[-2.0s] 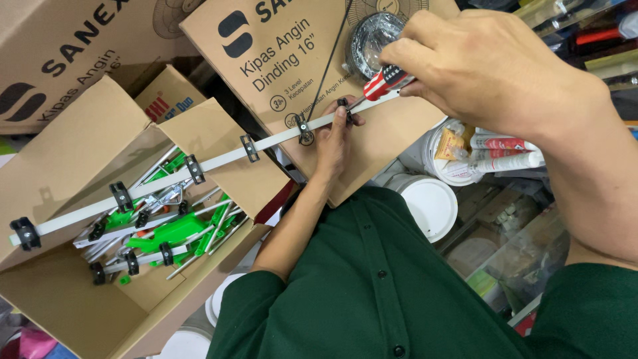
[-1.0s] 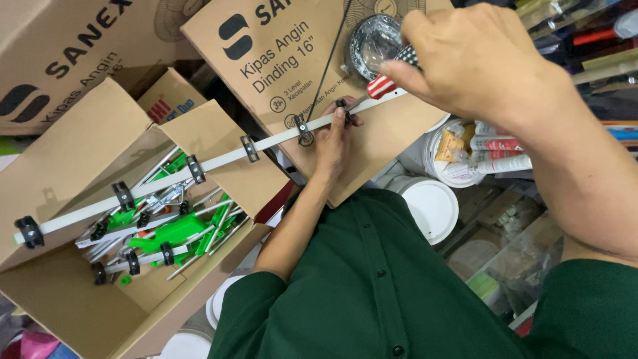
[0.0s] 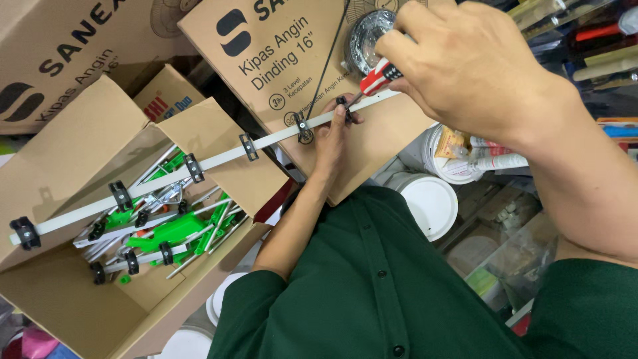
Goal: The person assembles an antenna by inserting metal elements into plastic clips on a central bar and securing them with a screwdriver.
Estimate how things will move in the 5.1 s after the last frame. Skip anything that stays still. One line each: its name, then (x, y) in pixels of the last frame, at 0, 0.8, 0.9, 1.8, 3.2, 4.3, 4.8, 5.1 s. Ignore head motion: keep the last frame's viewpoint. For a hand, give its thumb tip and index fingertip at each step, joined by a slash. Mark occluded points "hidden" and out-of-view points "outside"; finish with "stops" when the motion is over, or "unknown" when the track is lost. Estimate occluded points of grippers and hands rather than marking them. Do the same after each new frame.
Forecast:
right hand: (396, 86)/(402, 55) (388, 89)/(404, 58) (379, 74)/(411, 52) (409, 93)/(403, 53) (395, 88)/(392, 60) (395, 84)/(385, 49) (379, 75)/(402, 37) (389, 90)/(393, 59)

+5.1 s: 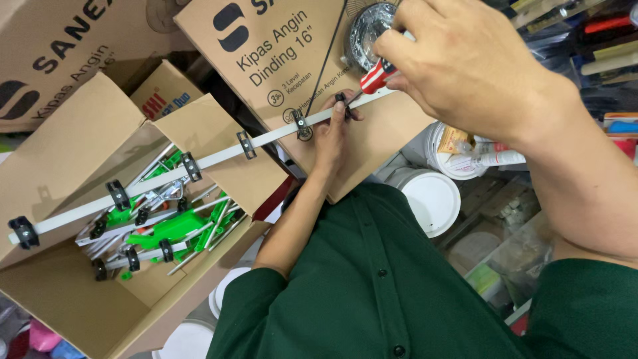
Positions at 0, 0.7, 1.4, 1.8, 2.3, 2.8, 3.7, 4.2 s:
right hand: (395, 87)/(400, 55) (383, 66)/(411, 43) (392, 75)/(405, 32) (398, 81)/(400, 44) (399, 84)/(397, 48) (402, 91)/(401, 53) (393, 87)/(411, 48) (389, 86)/(408, 49)

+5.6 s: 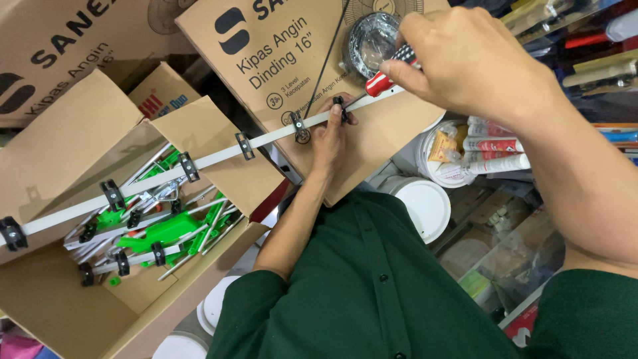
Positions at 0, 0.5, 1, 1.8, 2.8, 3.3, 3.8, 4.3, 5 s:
screwdriver with stars-and-stripes handle: (380, 83) (381, 78) (391, 76) (411, 115) (383, 106) (385, 105) (381, 106) (487, 98) (422, 72)
long metal antenna bar with black clips: (271, 137) (274, 135) (273, 137) (271, 133) (282, 126) (287, 125) (285, 125) (282, 132) (291, 132)
left hand: (337, 105)/(349, 100) (339, 104)/(352, 99) (339, 108)/(351, 99) (334, 106)/(341, 85) (358, 114)/(356, 78) (362, 112)/(362, 81) (361, 117)/(358, 100) (338, 109)/(340, 92) (350, 103)/(359, 90)
right hand: (386, 73)/(414, 45) (396, 84)/(411, 52) (408, 91)/(407, 47) (385, 120)/(395, 104) (366, 114)/(368, 84) (368, 112)/(367, 82) (367, 115)/(365, 84) (516, 65)/(520, 72) (485, 31)/(475, 41)

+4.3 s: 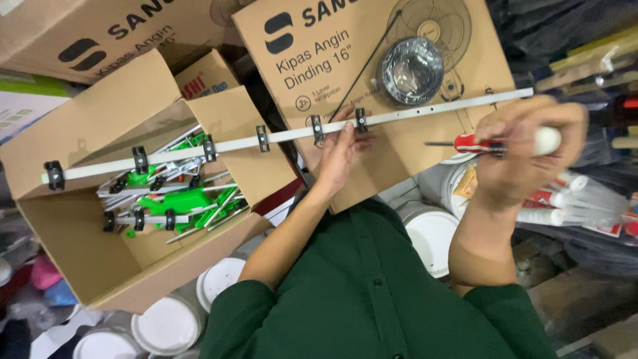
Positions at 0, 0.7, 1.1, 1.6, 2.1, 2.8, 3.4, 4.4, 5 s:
screwdriver with stars-and-stripes handle: (477, 144) (419, 106) (416, 105) (404, 88) (394, 98) (392, 98) (389, 97) (389, 99) (397, 101)
left hand: (347, 124)/(354, 108) (360, 121)/(372, 110) stops
right hand: (507, 118)/(514, 125) (481, 80)/(474, 87) (480, 82)/(472, 75) (418, 73)/(435, 45) (416, 112)/(410, 76) (409, 103)/(424, 78) (422, 96)/(418, 74) (410, 82)/(424, 74) (429, 83)/(435, 80)

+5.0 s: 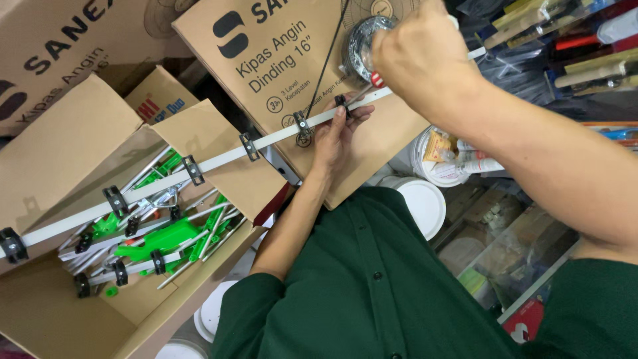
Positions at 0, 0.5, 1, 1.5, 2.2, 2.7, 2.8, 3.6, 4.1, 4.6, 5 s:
screwdriver with stars-and-stripes handle: (377, 79) (388, 91) (377, 83) (368, 78) (381, 67) (378, 73) (377, 74) (459, 62) (420, 161) (386, 139) (379, 142)
long metal antenna bar with black clips: (276, 137) (274, 137) (271, 138) (269, 135) (264, 141) (269, 135) (268, 135) (268, 137) (233, 114) stops
left hand: (339, 109)/(351, 98) (337, 114)/(351, 98) (337, 113)/(350, 96) (336, 108)/(347, 93) (334, 112)/(339, 94) (333, 110)/(343, 93) (332, 109)/(342, 94) (332, 112)/(344, 97) (355, 150)/(359, 140) (390, 146)/(390, 118) (387, 144)/(382, 114)
right hand: (405, 55)/(410, 50) (422, 85)/(409, 71) (390, 73)/(396, 53) (385, 70)/(390, 49) (387, 31)/(411, 28) (398, 77)/(401, 50) (397, 79)/(397, 51) (492, 98)/(512, 72) (441, 175)/(442, 166) (400, 165)/(417, 148) (395, 172)/(410, 148)

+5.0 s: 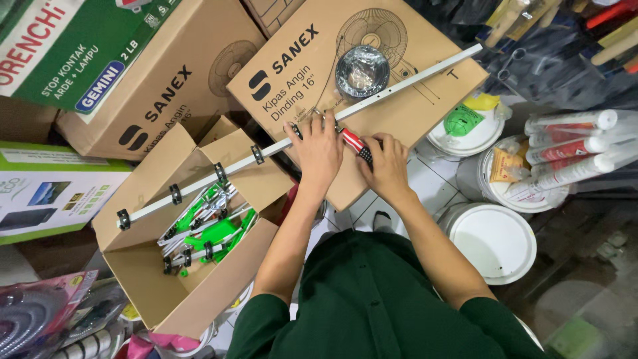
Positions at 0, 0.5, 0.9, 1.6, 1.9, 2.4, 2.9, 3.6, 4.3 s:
screwdriver with stars-and-stripes handle: (354, 142) (335, 140) stops
left hand: (342, 135)/(328, 109) (334, 181)/(328, 162) (331, 192)/(315, 157) (284, 219)/(271, 186) (290, 234)/(286, 204) (272, 263)/(266, 229) (192, 262)/(184, 228) (167, 259)/(161, 225) (181, 258)/(179, 232)
right hand: (359, 161)/(364, 137) (351, 169)/(358, 144) (335, 177)/(350, 138) (283, 208)/(298, 177) (285, 225)/(302, 196) (274, 239)/(291, 203) (223, 244)/(239, 208) (171, 247)/(162, 224) (203, 229)/(200, 225)

